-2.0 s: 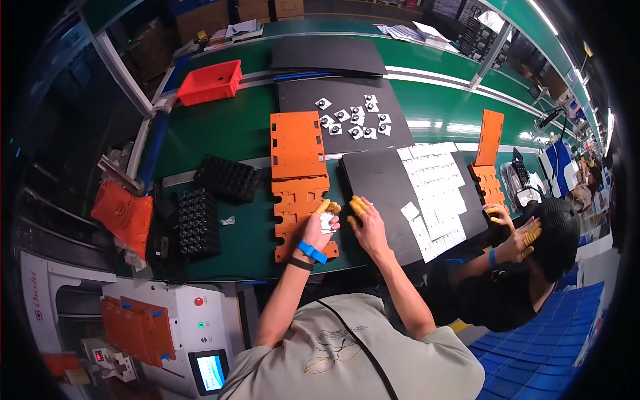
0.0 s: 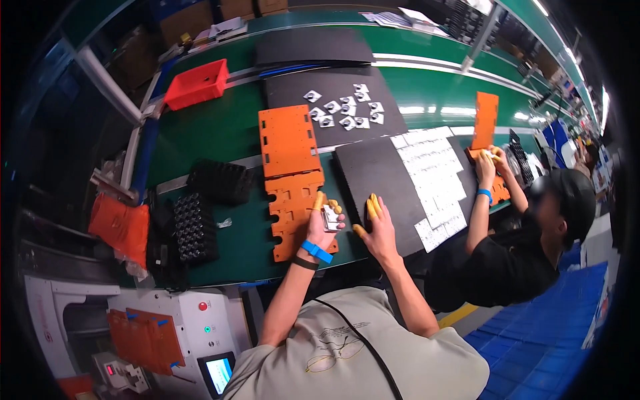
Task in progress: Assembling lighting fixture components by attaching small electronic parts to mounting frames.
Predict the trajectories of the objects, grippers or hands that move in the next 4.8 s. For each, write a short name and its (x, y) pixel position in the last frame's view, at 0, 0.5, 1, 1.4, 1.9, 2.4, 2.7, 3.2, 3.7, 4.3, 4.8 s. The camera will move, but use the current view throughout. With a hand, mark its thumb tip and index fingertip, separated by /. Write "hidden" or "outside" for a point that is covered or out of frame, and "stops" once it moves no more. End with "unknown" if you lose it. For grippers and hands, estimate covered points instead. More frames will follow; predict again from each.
stack of small white circuit boards: (330, 218) (309, 246) (230, 274) (230, 284) (224, 303) (234, 296) (260, 273) (272, 259) (275, 261) (264, 266) (245, 293)
small white square circuit board: hidden hidden hidden hidden (226, 291) (240, 282) (263, 254) (326, 187) (325, 189) (318, 190) (318, 190)
small black round lens: hidden hidden hidden hidden (228, 282) (245, 276) hidden hidden hidden hidden hidden
left hand: (320, 194)/(332, 201) (300, 222)/(314, 223) (222, 274)/(224, 264) (226, 285)/(221, 275) (244, 289)/(216, 278) (260, 281)/(232, 269) (274, 262)/(253, 247) (287, 249)/(279, 239) (276, 250)/(276, 241) (249, 256)/(271, 247) (232, 286)/(240, 274)
right hand: (361, 219)/(368, 201) (325, 218)/(312, 206) (212, 237)/(216, 228) (207, 235)/(212, 227) (235, 284)/(227, 276) (254, 279)/(246, 270) (272, 259)/(273, 249) (331, 184)/(335, 186) (327, 186)/(333, 193) (315, 196)/(334, 198) (204, 229)/(214, 220)

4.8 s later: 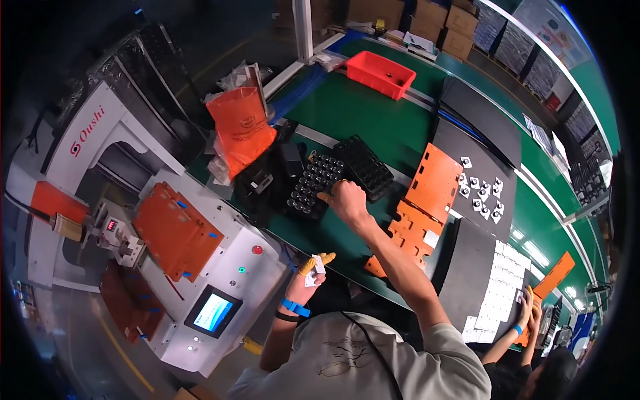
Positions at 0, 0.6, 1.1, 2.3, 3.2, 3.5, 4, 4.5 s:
stack of small white circuit boards: (315, 271) (317, 266) (321, 261) (347, 258) (366, 269) (352, 273) (356, 276) (327, 276)
small white square circuit board: hidden (323, 252) (336, 249) (369, 251) (422, 256) stops
small black round lens: hidden (331, 243) (342, 246) (375, 249) hidden hidden hidden hidden
left hand: (309, 258)/(323, 253) (314, 257)/(321, 241) (342, 258)/(331, 235) (374, 262)/(368, 234) (385, 269)/(388, 249) (354, 247)/(371, 255) (355, 247)/(371, 253) (327, 266)/(336, 268)
right hand: (323, 194)/(337, 194) (334, 248)/(335, 241) (350, 255)/(347, 242) (385, 262)/(393, 261) (428, 259)/(427, 264) (421, 256)/(421, 264) (363, 283)/(371, 259) (334, 280)/(330, 251)

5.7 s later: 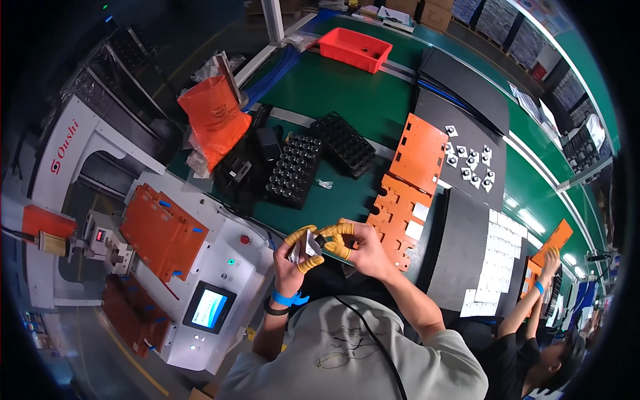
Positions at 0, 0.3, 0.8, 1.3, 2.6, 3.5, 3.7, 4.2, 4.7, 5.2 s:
stack of small white circuit boards: (298, 251) (307, 256) (320, 261) (325, 268) (340, 246) (323, 255) (324, 254) (326, 247) (297, 244) (285, 250)
small white square circuit board: (309, 243) (321, 246) (340, 257) (349, 269) (416, 245) (406, 250) stops
small black round lens: (320, 240) (326, 245) (341, 253) (347, 263) hidden hidden hidden hidden hidden hidden
left hand: (322, 258)/(309, 228) (336, 260)/(319, 230) (341, 265)/(338, 242) (353, 282)/(345, 247) (361, 244)/(359, 226) (324, 234)/(338, 228) (328, 240)/(339, 230) (331, 241)/(340, 230) (299, 242)/(305, 228) (287, 251)/(288, 234)
right hand: (326, 247)/(322, 234) (332, 251)/(330, 234) (349, 261)/(348, 249) (359, 269)/(357, 259) (415, 246)/(414, 249) (410, 249)/(408, 256) (410, 251)/(410, 255) (411, 251)/(416, 261) (322, 173)/(329, 167) (309, 181)/(315, 175)

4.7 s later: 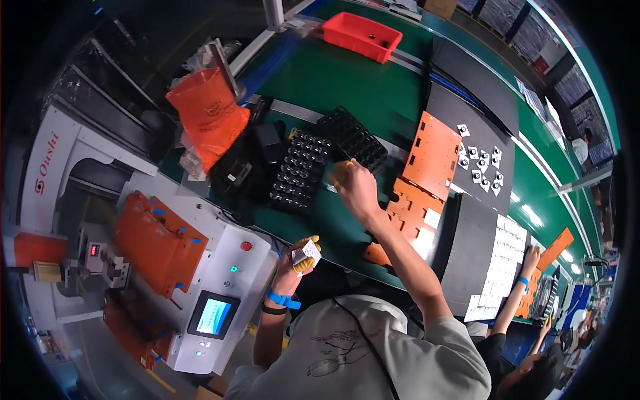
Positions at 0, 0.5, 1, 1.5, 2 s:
stack of small white circuit boards: (306, 256) (293, 263) (310, 269) (341, 272) (350, 267)
small white square circuit board: hidden hidden (326, 257) (358, 268) (367, 263)
small black round lens: hidden (322, 190) (332, 253) (362, 261) (369, 255)
left hand: (308, 255)/(313, 238) (296, 265)/(295, 245) (343, 267)/(322, 239) (358, 273)/(354, 246) (364, 262)/(361, 247)
right hand: (332, 178)/(339, 172) (319, 190)/(326, 183) (339, 257)/(333, 242) (372, 266)/(366, 250) (379, 275)/(376, 250)

